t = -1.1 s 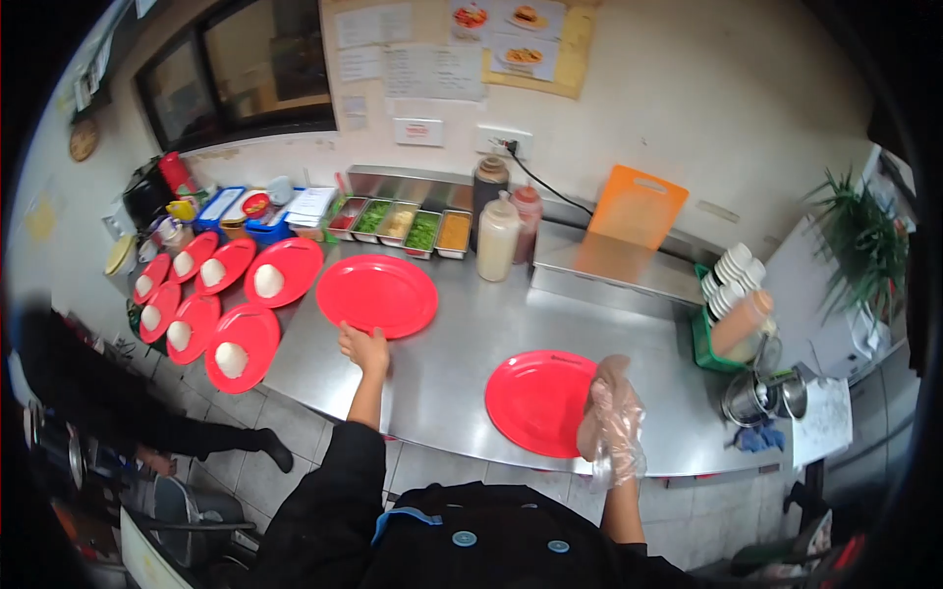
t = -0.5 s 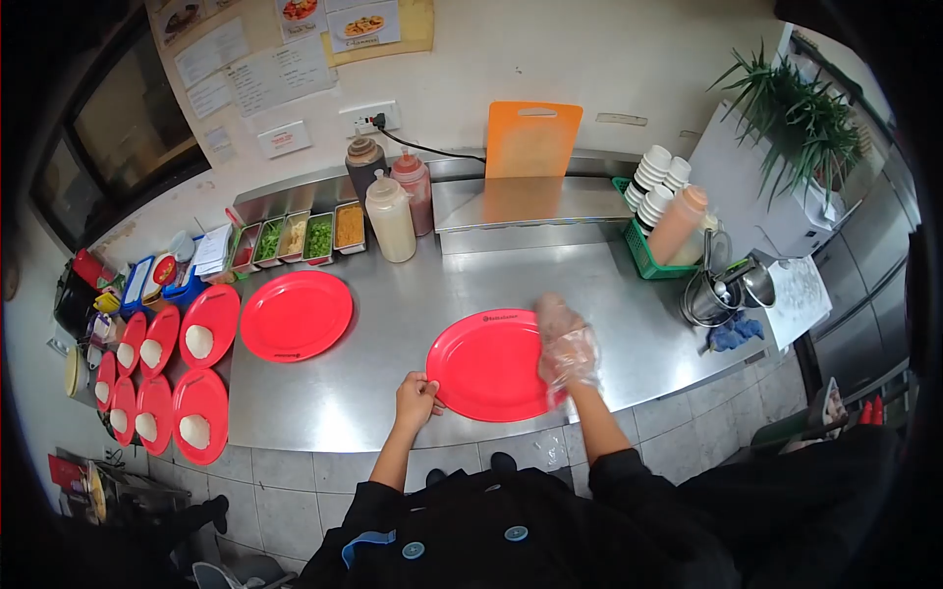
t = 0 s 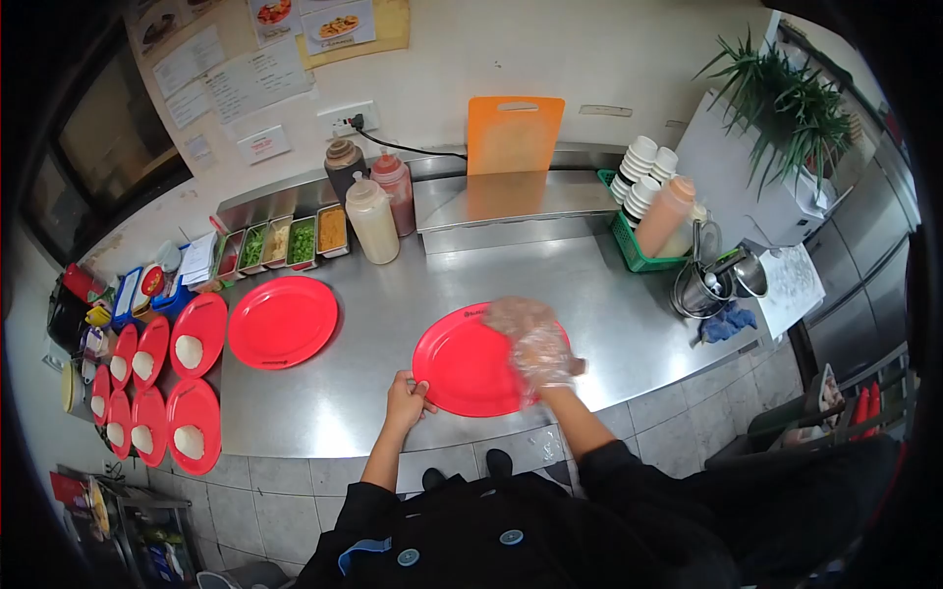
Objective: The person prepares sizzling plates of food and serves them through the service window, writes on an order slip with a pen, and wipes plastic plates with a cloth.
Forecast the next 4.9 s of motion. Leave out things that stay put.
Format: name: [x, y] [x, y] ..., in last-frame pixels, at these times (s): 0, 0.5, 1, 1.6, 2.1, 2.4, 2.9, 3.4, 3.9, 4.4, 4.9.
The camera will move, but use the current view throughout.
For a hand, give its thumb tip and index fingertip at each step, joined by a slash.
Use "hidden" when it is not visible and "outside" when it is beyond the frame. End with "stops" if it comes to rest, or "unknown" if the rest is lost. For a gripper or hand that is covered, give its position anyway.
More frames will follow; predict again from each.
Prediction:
red oval plastic plate: [283, 321] [283, 321] [283, 321] [283, 321] [273, 319] [263, 313] stops
red oval plastic plate: [486, 359] [490, 361] [497, 373] [335, 411] [291, 413] [283, 406] [275, 404] stops
brown cloth: [523, 327] [523, 381] [503, 332] [412, 373] [313, 346] [322, 346] [617, 520] [578, 585] [585, 573] [576, 574] [575, 573]
left hand: [424, 380]/[419, 371] [418, 374]/[416, 367] [429, 381]/[423, 370] [268, 428]/[267, 424] [227, 424]/[225, 417] [215, 415]/[205, 406] [558, 449]/[564, 444] [563, 397]/[562, 393] [561, 399]/[558, 394] stops
right hand: [520, 349]/[521, 334] [532, 385]/[517, 373] [500, 360]/[503, 334] [410, 344]/[395, 333] [295, 320]/[285, 319] [308, 317]/[312, 310] [633, 492]/[634, 489] [581, 546]/[580, 549] [586, 522]/[587, 523] [581, 522]/[583, 522] [578, 522]/[581, 521]

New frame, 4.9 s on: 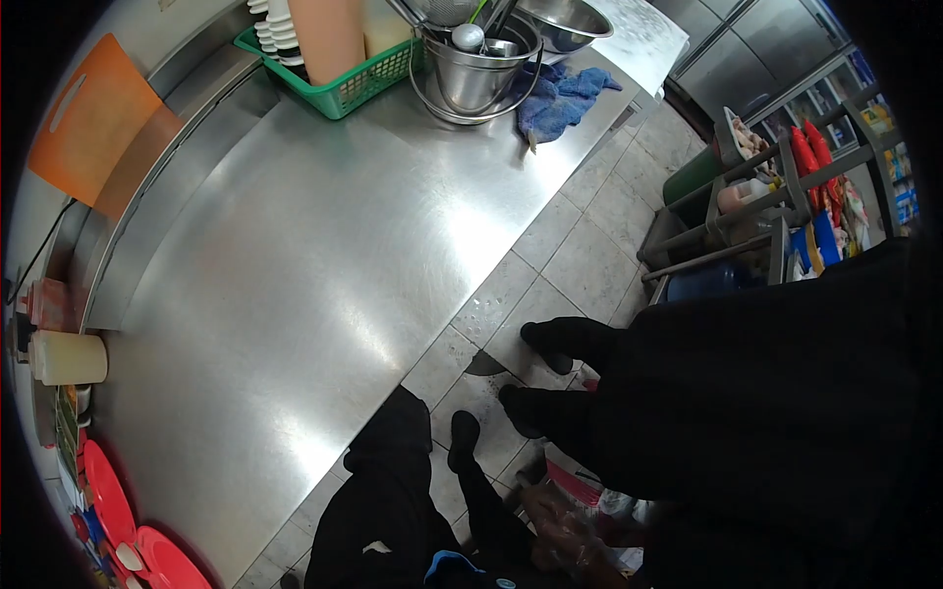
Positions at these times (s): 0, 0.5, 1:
right hand: [517, 469]/[521, 461] [517, 474]/[520, 464] [551, 513]/[555, 500]

